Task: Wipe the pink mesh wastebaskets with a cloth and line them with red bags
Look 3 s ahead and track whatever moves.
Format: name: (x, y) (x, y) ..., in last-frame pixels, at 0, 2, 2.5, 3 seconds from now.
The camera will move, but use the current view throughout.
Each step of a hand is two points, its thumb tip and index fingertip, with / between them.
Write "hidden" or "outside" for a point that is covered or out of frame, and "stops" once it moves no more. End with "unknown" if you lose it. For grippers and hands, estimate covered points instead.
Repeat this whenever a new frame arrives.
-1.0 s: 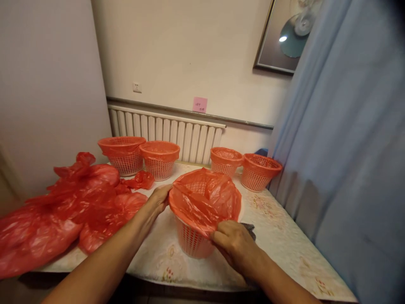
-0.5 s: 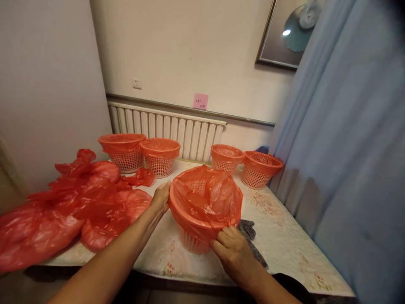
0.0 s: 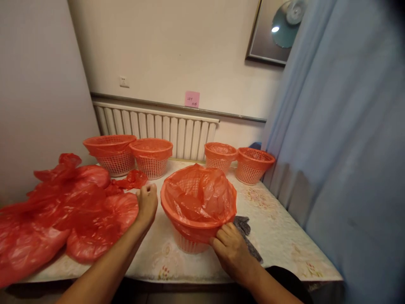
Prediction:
pink mesh wastebasket: (197, 213) (202, 210) (202, 206) (208, 211)
red plastic liner bag: (200, 199) (203, 199) (202, 202) (207, 206)
left hand: (158, 186)/(158, 187) (166, 193)/(168, 185) unknown
right hand: (214, 240)/(213, 247) (237, 214)/(234, 220) (231, 226)/(223, 228) (248, 211)/(245, 203)

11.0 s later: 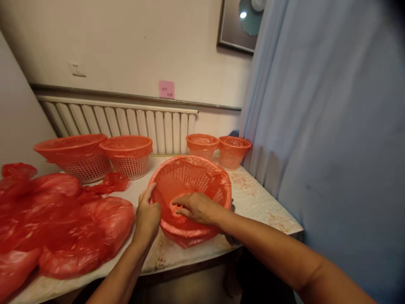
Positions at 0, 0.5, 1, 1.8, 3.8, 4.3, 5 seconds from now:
pink mesh wastebasket: (191, 201) (185, 193) (185, 207) (199, 211) stops
red plastic liner bag: (190, 198) (186, 184) (184, 201) (197, 205) (191, 211) (191, 211) (196, 207)
left hand: (158, 203)/(156, 183) (154, 186)/(156, 181) (143, 182)/(146, 182) (164, 195)/(162, 181) (161, 201)/(157, 187) (162, 199)/(157, 189) (160, 194)/(160, 187)
right hand: (177, 212)/(172, 205) (187, 210)/(189, 210) (219, 200)/(213, 205) (217, 196)/(209, 194) unknown

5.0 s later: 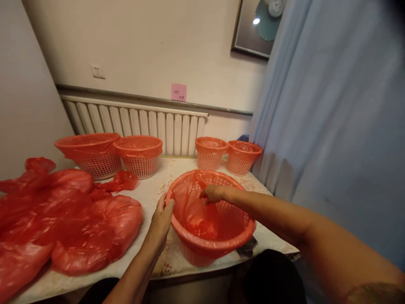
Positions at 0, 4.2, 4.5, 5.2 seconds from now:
pink mesh wastebasket: (209, 218) (217, 251) (212, 238) (207, 217)
red plastic liner bag: (206, 213) (207, 246) (206, 236) (205, 195)
left hand: (172, 197)/(171, 189) outside (223, 300)/outside (209, 213)/(199, 217)

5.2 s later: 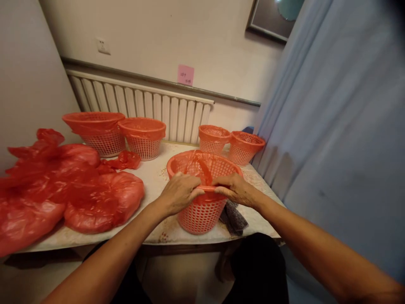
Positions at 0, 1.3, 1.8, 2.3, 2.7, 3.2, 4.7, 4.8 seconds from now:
pink mesh wastebasket: (202, 193) (204, 184) (203, 183) (205, 188) (200, 185) (195, 184) stops
red plastic liner bag: (203, 174) (204, 167) (202, 168) (207, 172) (204, 175) (196, 175) (193, 178) (193, 178)
left hand: (205, 190)/(195, 193) (198, 181)/(188, 189) (196, 183)/(186, 190) (188, 182)/(188, 181) (165, 175)/(164, 166) (169, 202)/(172, 205) (185, 215)/(182, 213) (184, 215)/(181, 214)
right hand: (214, 189)/(211, 192) (229, 184)/(228, 184) (231, 187)/(232, 188) (225, 190)/(220, 187) (197, 201)/(204, 202) (185, 202)/(195, 203) stops

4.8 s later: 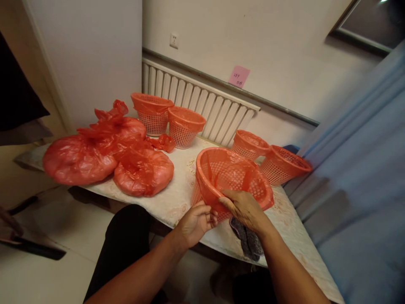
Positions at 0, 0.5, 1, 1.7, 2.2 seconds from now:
left hand: (214, 211)/(210, 208) (223, 208)/(220, 209) (221, 213)/(216, 211) (226, 212)/(221, 213) (213, 197)/(224, 190)

